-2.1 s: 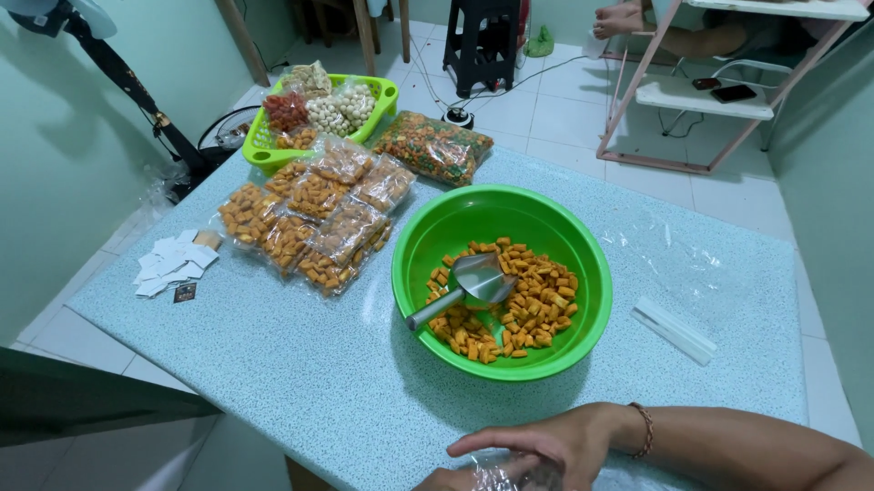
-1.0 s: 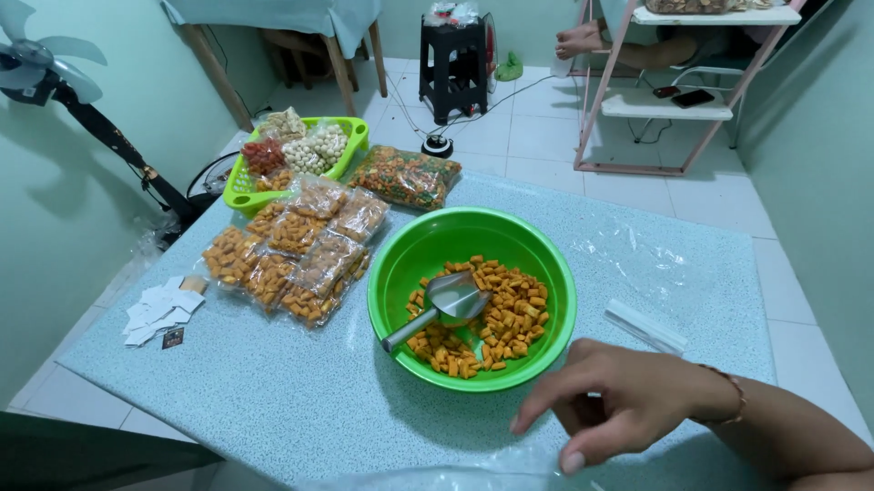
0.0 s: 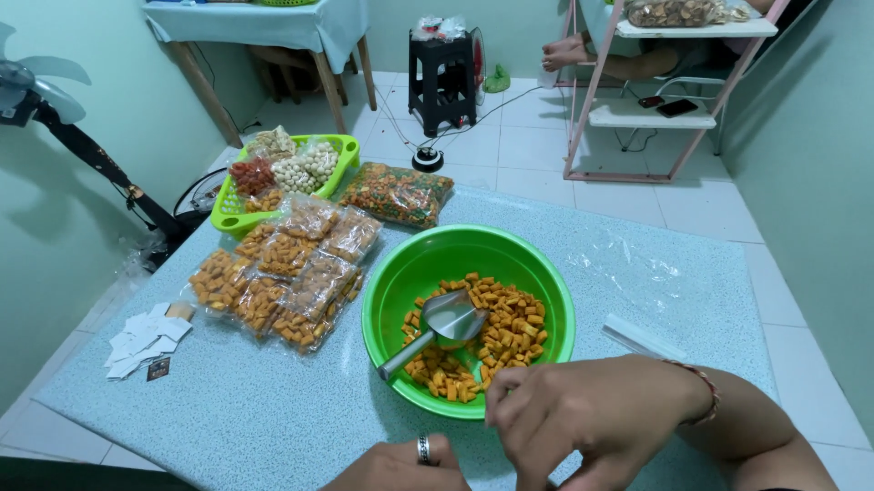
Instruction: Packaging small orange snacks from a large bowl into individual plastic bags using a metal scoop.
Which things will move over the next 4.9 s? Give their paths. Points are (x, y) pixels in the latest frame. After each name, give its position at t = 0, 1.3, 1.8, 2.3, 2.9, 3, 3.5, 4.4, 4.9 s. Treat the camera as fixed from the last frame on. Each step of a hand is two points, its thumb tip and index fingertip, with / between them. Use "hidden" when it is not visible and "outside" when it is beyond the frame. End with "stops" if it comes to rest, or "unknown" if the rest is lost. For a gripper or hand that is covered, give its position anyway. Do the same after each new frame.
metal scoop: (444, 323) (444, 323) (444, 323) (444, 323) (444, 323) (444, 323) (444, 323) (444, 323) (463, 324)
small clear plastic bag: hidden hidden hidden (468, 418) (435, 391) (433, 383) (450, 392) (479, 234) (456, 262)
right hand: outside outside outside/(447, 450) (521, 480)/(417, 331) (493, 463)/(438, 291) (485, 451)/(440, 287) (497, 457)/(410, 313) (498, 255)/(493, 171) (482, 251)/(463, 190)

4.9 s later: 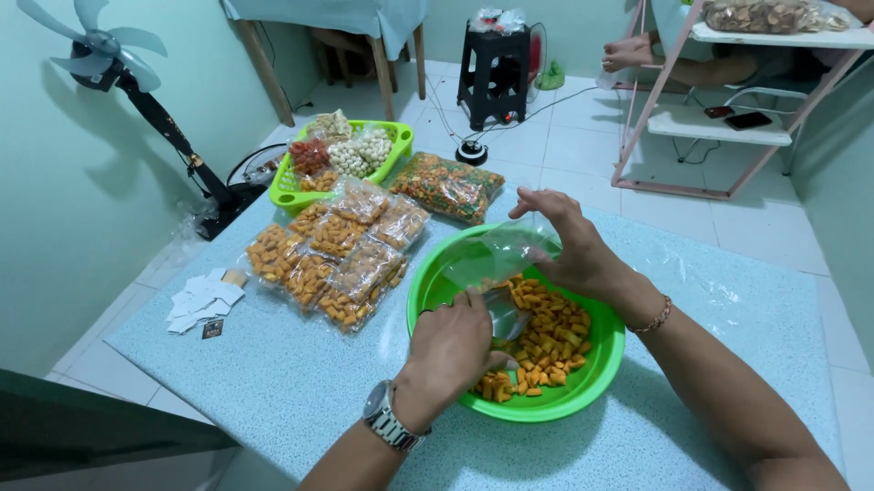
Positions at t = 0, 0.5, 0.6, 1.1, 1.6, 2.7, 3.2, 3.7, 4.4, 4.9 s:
metal scoop: (501, 318) (484, 301) (483, 295) (513, 318) (528, 322) (428, 322) (378, 299) (422, 291) (468, 291) (478, 266)
small clear plastic bag: (503, 255) (528, 177) (520, 174) (519, 186) (519, 187) (509, 219) (497, 249) (500, 262) (496, 286) (491, 277)
left hand: (511, 361)/(471, 297) (465, 334)/(451, 277) (454, 314)/(457, 264) (462, 311)/(510, 291) (498, 356)/(501, 305) (429, 371)/(405, 301) (383, 349)/(352, 263) (411, 345)/(381, 273) (435, 342)/(400, 287) (444, 321)/(418, 264)
right hand: (529, 247)/(520, 184) (531, 220)/(558, 156) (529, 221)/(557, 157) (527, 224)/(551, 158) (524, 227)/(545, 160) (530, 238)/(530, 184) (521, 257)/(512, 215) (511, 271)/(503, 225) (504, 308)/(479, 247) (502, 293)/(482, 255)

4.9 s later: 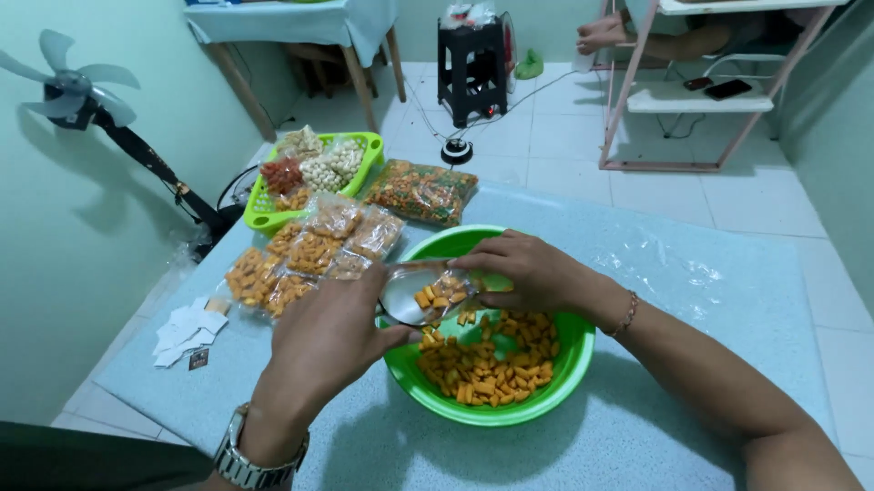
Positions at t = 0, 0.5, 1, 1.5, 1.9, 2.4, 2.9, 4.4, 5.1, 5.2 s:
metal scoop: (411, 295) (411, 292) (413, 274) (430, 341) (464, 344) (478, 328) (364, 295) (464, 338) (497, 333) (497, 334)
small clear plastic bag: (464, 289) (464, 295) (474, 289) (478, 285) (483, 280) (478, 270) (475, 285) (483, 276) stops
left hand: (414, 341)/(384, 286) (402, 334)/(385, 271) (356, 288)/(391, 224) (389, 364)/(404, 308) (439, 370)/(438, 338) (460, 362)/(461, 301) (360, 341)/(342, 272) (441, 363)/(438, 316) (486, 373)/(486, 306) (485, 372)/(483, 305)
right hand: (477, 303)/(451, 268) (471, 297)/(452, 269) (472, 276)/(467, 268) (473, 264)/(470, 253) (478, 248)/(473, 244) (479, 249)/(474, 242) (474, 267)/(467, 263) (477, 250)/(476, 240) stops

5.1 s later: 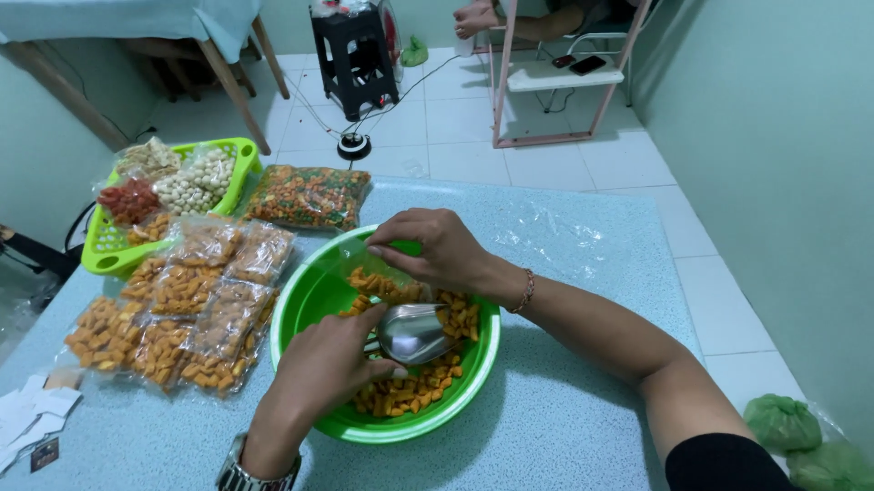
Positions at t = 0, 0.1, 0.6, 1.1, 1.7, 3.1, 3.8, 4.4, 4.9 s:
metal scoop: (408, 334) (409, 335) (376, 343) (263, 346) (222, 304) (259, 300) (263, 305) (254, 310) (378, 347)
small clear plastic bag: (382, 276) (382, 276) (381, 278) (379, 287) (375, 293) (374, 292) (378, 293) (378, 288) (374, 276)
left hand: (403, 378)/(393, 308) (402, 378)/(389, 307) (374, 395)/(354, 311) (269, 403)/(239, 320) (238, 352)/(186, 295) (257, 350)/(226, 259) (267, 354)/(225, 276) (254, 367)/(205, 289) (371, 388)/(340, 339)
right hand: (370, 256)/(368, 247) (370, 257)/(367, 247) (371, 256)/(367, 248) (371, 260)/(365, 252) (370, 272)/(362, 264) (371, 275)/(362, 266) (371, 275)/(362, 266) (372, 270)/(364, 262) (383, 216)/(379, 219)

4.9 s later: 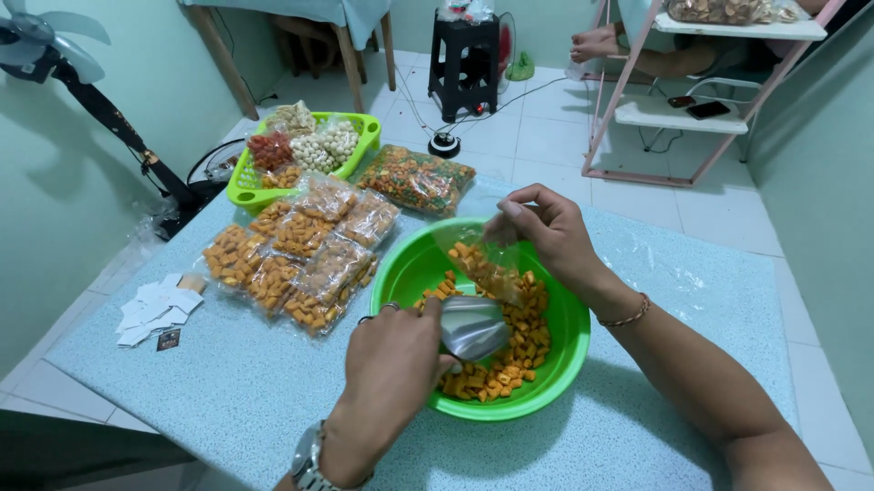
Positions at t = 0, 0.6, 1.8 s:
small clear plastic bag: (481, 262) (484, 272) (375, 479)
left hand: (448, 366)/(429, 312) (495, 326)/(434, 270) (367, 472)/(367, 450)
right hand: (505, 207)/(498, 210) (522, 212)/(514, 218) outside/(383, 450)

